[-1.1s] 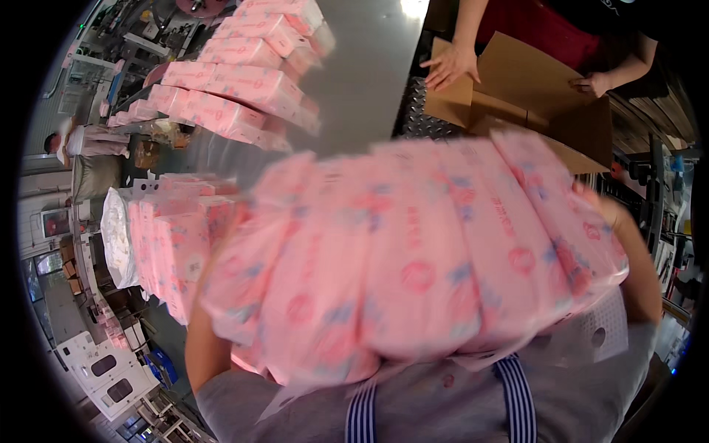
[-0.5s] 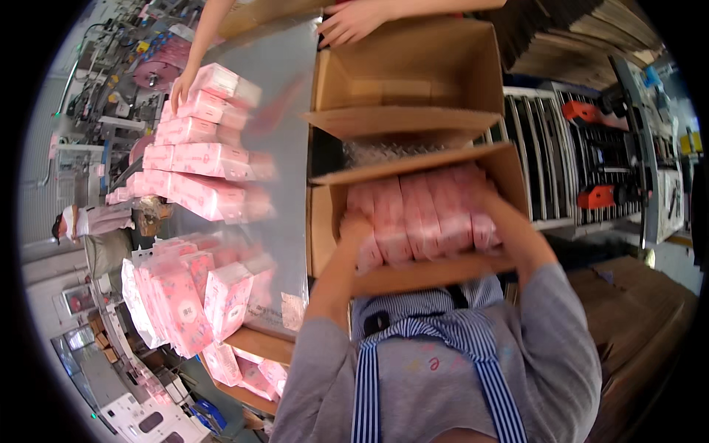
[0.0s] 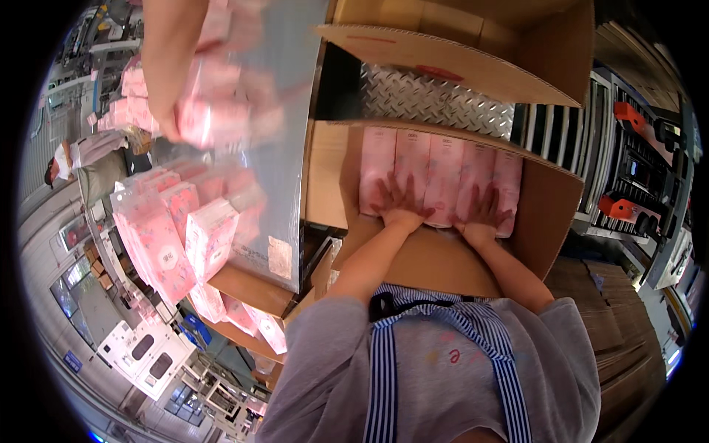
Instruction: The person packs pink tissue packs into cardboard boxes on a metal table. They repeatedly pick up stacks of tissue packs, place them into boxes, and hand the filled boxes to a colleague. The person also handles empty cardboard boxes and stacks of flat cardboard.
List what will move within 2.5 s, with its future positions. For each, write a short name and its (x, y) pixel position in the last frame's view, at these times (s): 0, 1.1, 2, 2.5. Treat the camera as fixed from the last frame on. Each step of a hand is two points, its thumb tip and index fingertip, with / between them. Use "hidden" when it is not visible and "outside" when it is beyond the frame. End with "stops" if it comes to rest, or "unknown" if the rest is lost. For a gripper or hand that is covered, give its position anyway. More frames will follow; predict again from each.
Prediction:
stack of pink tissue packs: (441, 181) (412, 186) stops
small clear plastic piece: hidden (297, 279) (281, 301) (231, 231)
left hand: (437, 209)/(412, 178) (309, 295)/(303, 289) (275, 300)/(277, 301) (233, 231)/(209, 220)
right hand: (455, 220)/(479, 189) (297, 275)/(299, 269) (379, 254)/(362, 234) (412, 210)/(398, 181)

